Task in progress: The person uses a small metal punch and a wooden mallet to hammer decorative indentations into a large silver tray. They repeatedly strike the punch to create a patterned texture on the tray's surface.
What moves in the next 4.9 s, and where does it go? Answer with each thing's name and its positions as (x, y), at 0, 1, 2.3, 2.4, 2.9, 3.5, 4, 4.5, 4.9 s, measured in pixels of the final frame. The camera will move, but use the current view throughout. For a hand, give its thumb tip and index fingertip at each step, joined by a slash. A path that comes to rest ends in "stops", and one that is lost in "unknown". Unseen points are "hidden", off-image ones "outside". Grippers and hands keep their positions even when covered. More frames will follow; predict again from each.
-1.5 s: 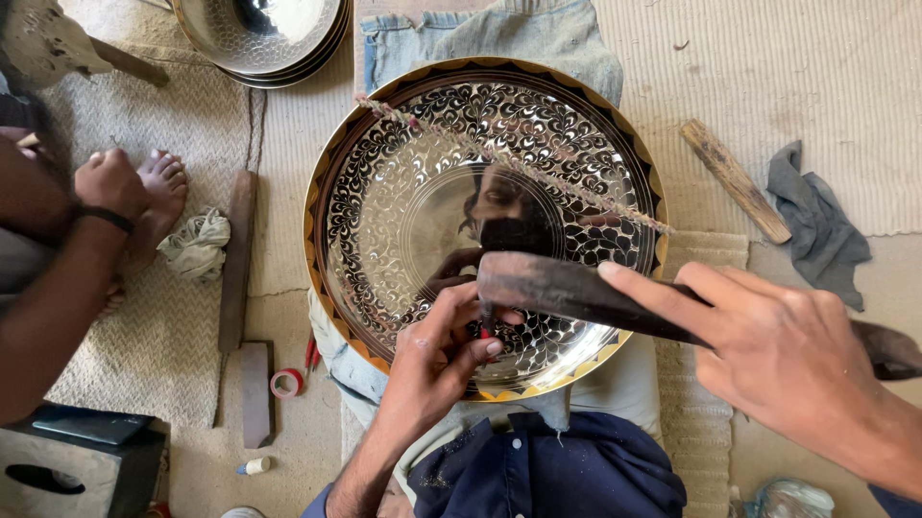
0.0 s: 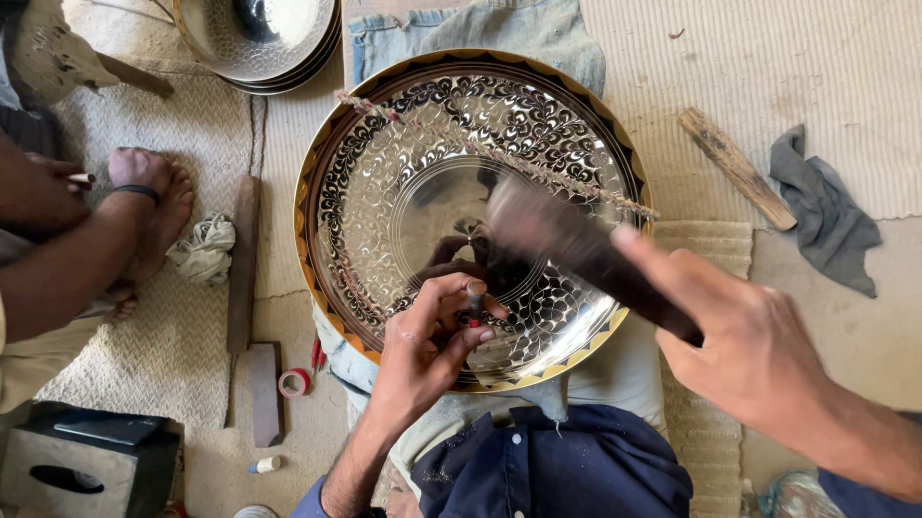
dark wooden mallet: (612, 269) (616, 282) (621, 272) (629, 281) (619, 280) (629, 294) (613, 266) (629, 292) (624, 250)
right hand: (677, 313)/(607, 256) (679, 316)/(602, 248) (690, 313)/(621, 239) (708, 302)/(624, 242) (683, 315)/(601, 244) (685, 323)/(609, 245) (663, 309)/(610, 233) (688, 314)/(609, 237) (675, 301)/(624, 212)

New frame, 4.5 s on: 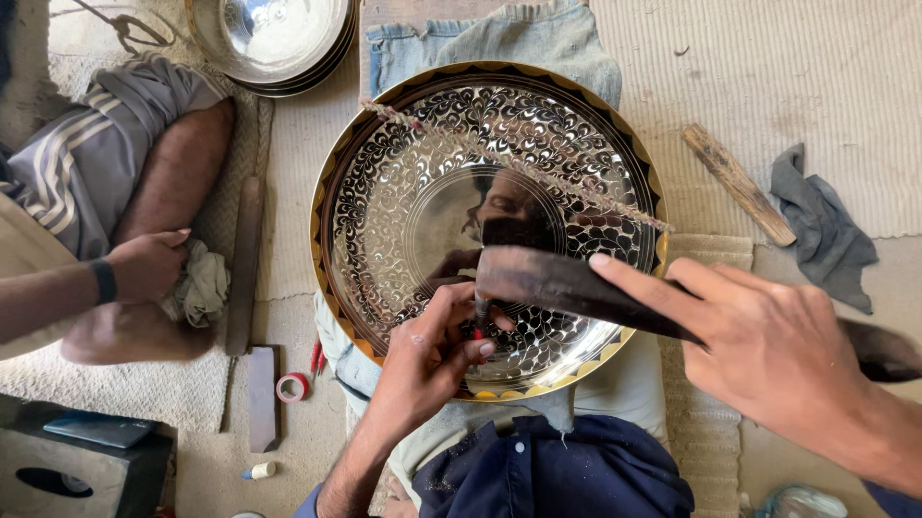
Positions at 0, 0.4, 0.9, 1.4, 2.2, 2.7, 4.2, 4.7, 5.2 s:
dark wooden mallet: (637, 302) (633, 260) (652, 304) (742, 395) (657, 382) (650, 361) (658, 358) (710, 371) (794, 416)
small metal punch with red band: (480, 319) (476, 316) (457, 298) (538, 351) (545, 351) (545, 348) (542, 348) (536, 326) (540, 336)
left hand: (487, 347)/(484, 292) (483, 343)/(479, 292) (473, 323)/(461, 277) (524, 369)/(570, 337) (523, 372)/(575, 341) (523, 364)/(575, 334) (518, 361)/(570, 334) (533, 359)/(556, 308) (528, 368)/(560, 318)
right hand: (694, 325)/(618, 247) (682, 312)/(634, 222) (670, 345)/(689, 272) (654, 414)/(679, 413) (656, 405)/(692, 382) (662, 394)/(684, 353) (678, 388)/(719, 332) (635, 373)/(662, 356) (694, 386)/(808, 363)

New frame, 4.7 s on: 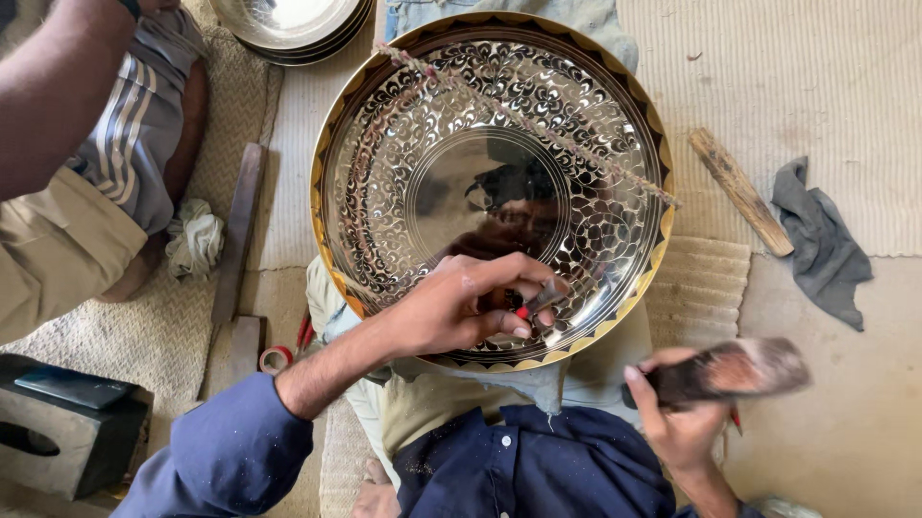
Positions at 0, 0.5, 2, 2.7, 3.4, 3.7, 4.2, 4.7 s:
dark wooden mallet: (713, 374) (805, 417) (703, 286) (648, 313) (657, 312) (699, 334) (661, 279) (641, 242)
small metal punch with red band: (539, 302) (542, 313) (543, 299) (539, 303) (512, 290) (464, 271) (485, 281) (498, 287)
left hand: (533, 337)/(562, 285) (527, 346)/(565, 296) (533, 333)/(560, 283) (528, 331)/(555, 281) (516, 310)/(537, 271) (492, 295)/(469, 248) (502, 304)/(487, 260) (504, 309)/(487, 284)
right hand: (635, 372)/(664, 356) (698, 382)/(823, 362) (671, 356)/(726, 265) (692, 355)/(682, 279) (654, 367)/(692, 295) (623, 356)/(648, 342) (670, 329)/(710, 250) (682, 297)/(701, 189)

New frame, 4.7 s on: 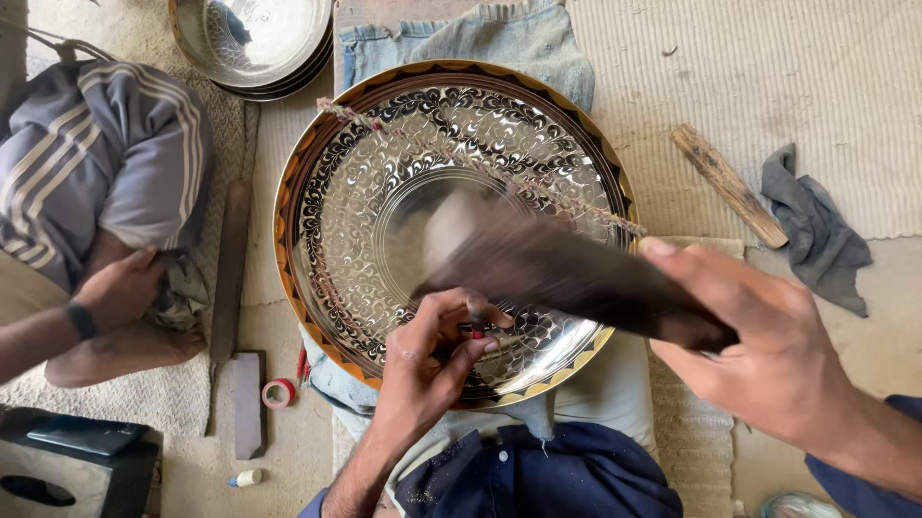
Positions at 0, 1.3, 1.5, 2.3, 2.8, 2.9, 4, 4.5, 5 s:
dark wooden mallet: (598, 282) (593, 265) (594, 262) (610, 248) (598, 261) (771, 182) (583, 254) (602, 290) (594, 273)
small metal punch with red band: (477, 319) (476, 315) (477, 315) (470, 316) stops
left hand: (485, 341)/(465, 318) (481, 340)/(480, 302) (481, 340)/(480, 302) (477, 335)/(472, 301) (479, 331)/(471, 294) (478, 332)/(473, 296) (477, 325)/(467, 291) (479, 326)/(472, 298) (479, 328)/(477, 298)
right hand: (648, 329)/(645, 234) (656, 320)/(622, 222) (656, 322)/(623, 220) (669, 313)/(659, 214) (697, 285)/(660, 210) (676, 292)/(699, 202) (646, 309)/(605, 211) (671, 297)/(590, 251) (674, 304)/(599, 233)

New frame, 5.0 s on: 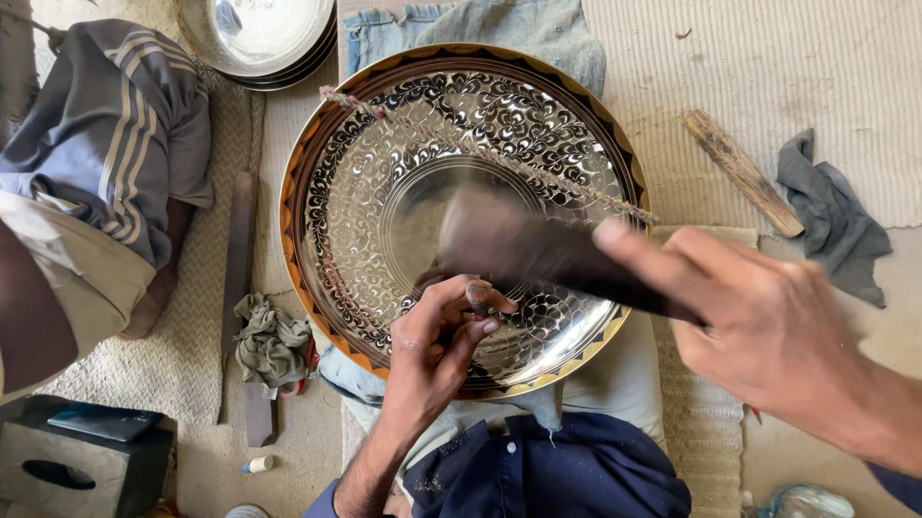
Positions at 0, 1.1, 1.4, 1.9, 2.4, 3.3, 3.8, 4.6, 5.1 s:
dark wooden mallet: (605, 265) (735, 285) (793, 270) (636, 279) (617, 288) (619, 261) (632, 298) (634, 249) (743, 180)
small metal punch with red band: (477, 301) (508, 311) (513, 312) (494, 300) (498, 308) (502, 307) (504, 316) (470, 300) (490, 305)
left hand: (487, 319)/(486, 289) (506, 342)/(516, 287) (504, 344)/(521, 290) (506, 333)/(498, 277) (504, 331)/(505, 282) (503, 331)/(508, 285) (504, 335)/(512, 283) (500, 322)/(470, 279) (506, 328)/(491, 286)
right hand: (687, 296)/(611, 223) (665, 352)/(717, 297) (689, 350)/(710, 309) (686, 324)/(681, 242) (669, 313)/(644, 229) (681, 324)/(639, 236) (693, 329)/(640, 241) (662, 319)/(664, 219) (691, 286)/(741, 172)

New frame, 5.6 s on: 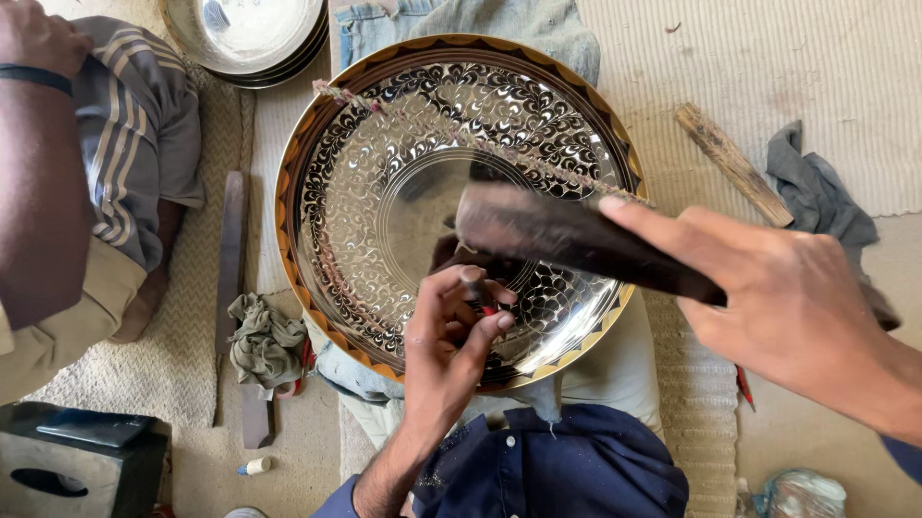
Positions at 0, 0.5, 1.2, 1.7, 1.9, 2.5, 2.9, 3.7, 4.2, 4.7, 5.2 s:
dark wooden mallet: (619, 252) (602, 230) (627, 265) (606, 239) (605, 241) (611, 249) (710, 240) (787, 398) (752, 391) (827, 402) (727, 341)
small metal punch with red band: (480, 294) (485, 294) (488, 304) (488, 295) (488, 295) (493, 295) (443, 295) (552, 356) (556, 360) (555, 346) (556, 344)
left hand: (504, 316)/(484, 275) (501, 315)/(482, 274) (498, 312)/(481, 270) (499, 312)/(485, 272) (500, 312)/(486, 272) (501, 314)/(494, 272) (473, 319)/(452, 270) (520, 372)/(583, 340) (517, 366)/(584, 349) (531, 373)/(583, 327) (531, 370)/(579, 329)
right hand: (702, 291)/(626, 206) (683, 287)/(607, 199) (684, 290)/(610, 195) (697, 292)/(616, 200) (694, 292)/(605, 205) (688, 287)/(606, 197) (673, 311)/(717, 242) (699, 424)/(760, 397) (693, 415)/(749, 376) (718, 404)/(796, 365) (710, 389)/(755, 317)

